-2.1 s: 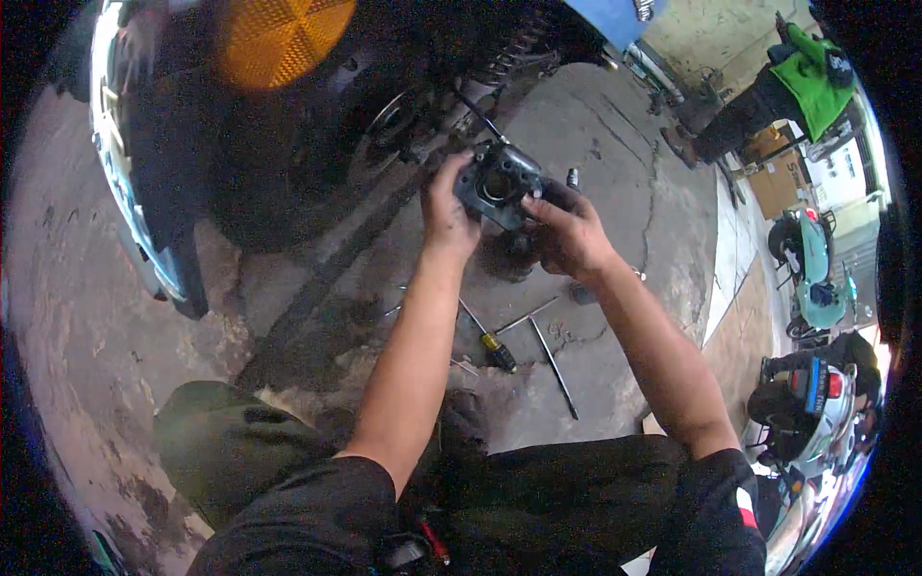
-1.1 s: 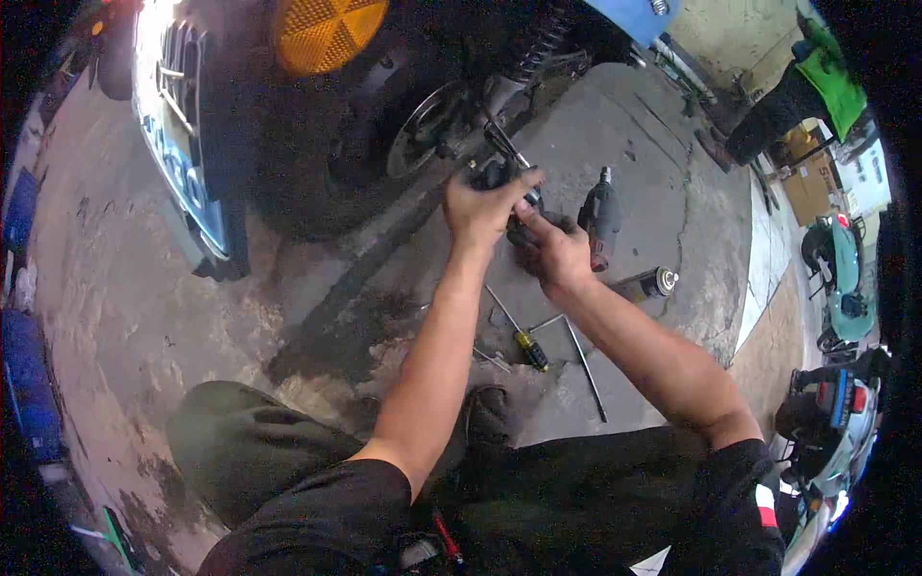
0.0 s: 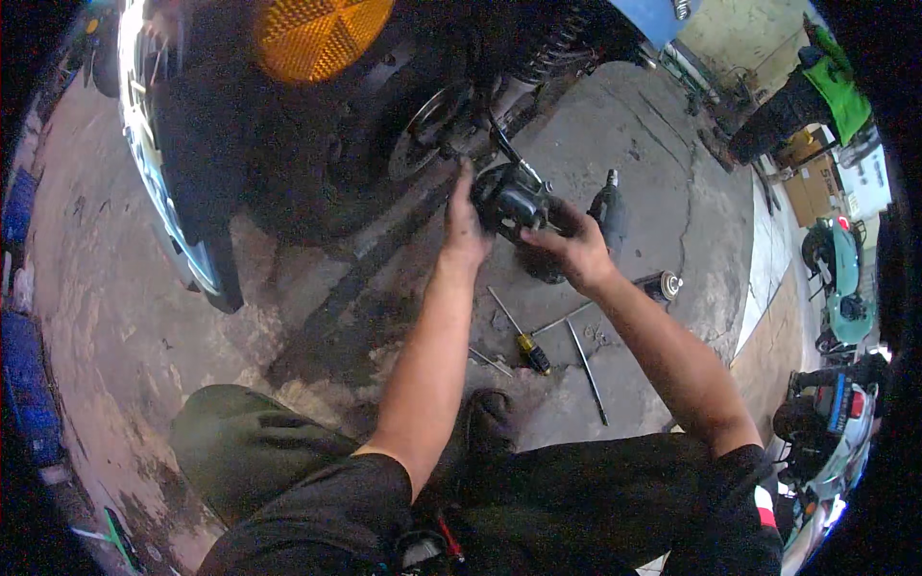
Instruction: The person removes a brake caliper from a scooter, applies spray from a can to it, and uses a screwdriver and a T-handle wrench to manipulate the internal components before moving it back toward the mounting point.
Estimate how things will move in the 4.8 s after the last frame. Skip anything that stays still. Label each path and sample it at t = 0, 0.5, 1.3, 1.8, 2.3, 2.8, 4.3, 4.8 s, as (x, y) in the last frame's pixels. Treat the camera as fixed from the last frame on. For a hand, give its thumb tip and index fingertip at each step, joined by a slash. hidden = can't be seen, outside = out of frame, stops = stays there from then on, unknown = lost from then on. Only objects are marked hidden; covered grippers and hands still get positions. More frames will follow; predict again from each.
black brake caliper: (509, 200) (530, 182) (524, 194) (511, 196) (495, 196) (498, 192) (459, 194) (460, 195)
left hand: (470, 159)/(499, 161) (484, 147)/(482, 148) (463, 156)/(503, 156) (464, 145)/(503, 150) (483, 146)/(457, 142) (504, 156)/(456, 133) (423, 172)/(438, 173) (437, 181)/(449, 178)
right hand: (529, 234)/(534, 206) (552, 214)/(549, 206) (531, 228)/(544, 205) (530, 230)/(547, 188) (484, 213)/(528, 208) (486, 215)/(530, 215) (506, 155)/(492, 160) (470, 195)/(479, 181)

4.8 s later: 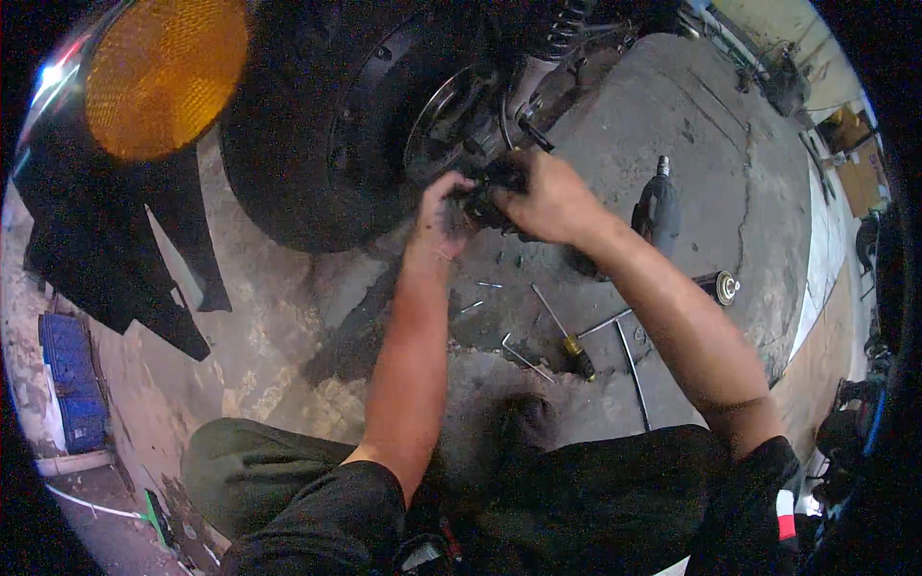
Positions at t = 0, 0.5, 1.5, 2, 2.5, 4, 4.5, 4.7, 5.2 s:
black brake caliper: (493, 192) (498, 192) (480, 196) (490, 195) (502, 197) (493, 202) (497, 204) (498, 198) (507, 204)
left hand: (467, 176)/(482, 172) (476, 173)/(494, 173) (455, 163)/(474, 169) (459, 169)/(474, 174) (467, 172)/(485, 173) (465, 174)/(493, 174) (464, 174)/(487, 177) (462, 170)/(485, 171) (472, 165)/(503, 170)
right hand: (503, 192)/(513, 174) (494, 193)/(508, 177) (488, 208)/(497, 173) (493, 204)/(491, 172) (540, 230)/(542, 224) (535, 250)/(526, 222) (539, 253)/(531, 222) (532, 246)/(530, 220) (527, 234)/(528, 224)

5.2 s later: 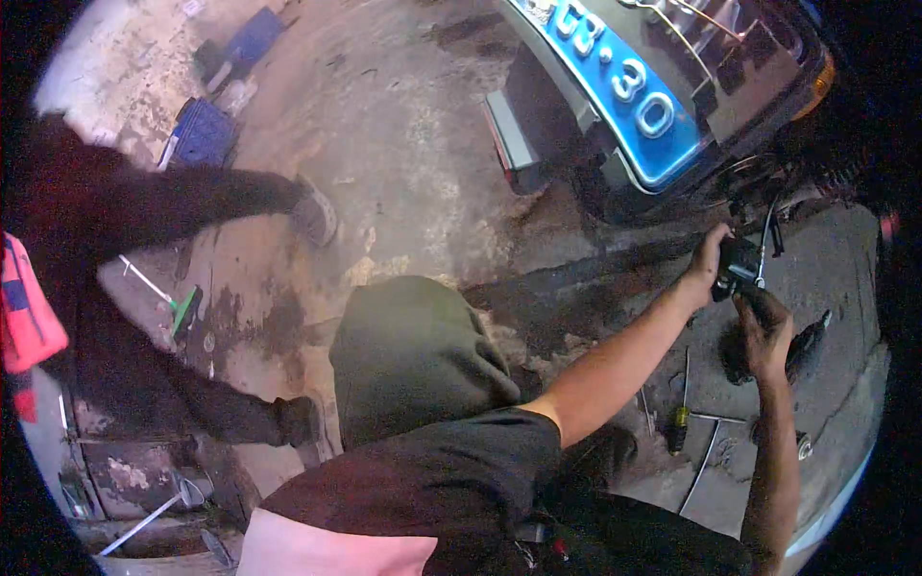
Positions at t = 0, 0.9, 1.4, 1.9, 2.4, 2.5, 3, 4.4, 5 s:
black brake caliper: (736, 268) (749, 269) (746, 267) (745, 270) (747, 271) (750, 271) (758, 277) (736, 257) (735, 260)
left hand: (728, 221)/(742, 240) (732, 228)/(751, 238) (730, 227)/(755, 238) (729, 231)/(753, 241) (731, 231)/(759, 242) (735, 228)/(763, 241) (743, 232)/(772, 244) (718, 212)/(742, 231) (722, 216)/(745, 234)
right hand: (741, 300)/(743, 292) (759, 305)/(770, 307) (750, 303)/(773, 299) (760, 298)/(760, 303) (756, 311)/(766, 299) (758, 311)/(769, 299) (774, 315)/(776, 308) (747, 290)/(747, 280) (743, 297)/(747, 289)

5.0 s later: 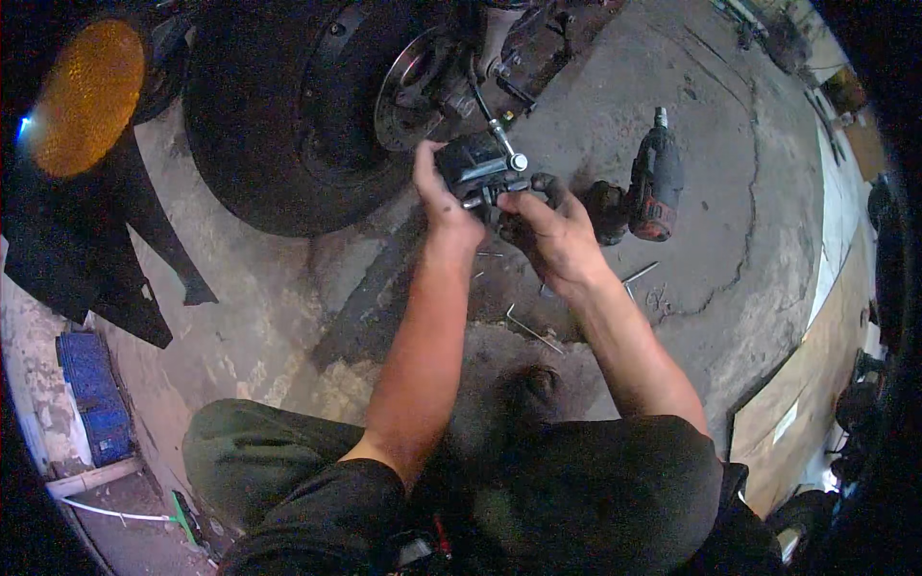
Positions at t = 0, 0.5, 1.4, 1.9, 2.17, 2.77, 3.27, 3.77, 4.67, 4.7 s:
left hand: (431, 139)/(478, 130) (432, 141)/(481, 128) (433, 140)/(481, 128) (435, 140)/(486, 126) (436, 141)/(485, 128) (440, 144)/(482, 132) (433, 146)/(470, 132) (422, 147)/(464, 131) stops
right hand: (506, 199)/(520, 179) (516, 179)/(517, 181) (509, 197)/(538, 176) (519, 196)/(533, 181) (515, 198)/(533, 186) (519, 193)/(544, 186) (509, 206)/(521, 193) (517, 213)/(519, 186) (512, 201)/(522, 185) (511, 200)/(522, 185)

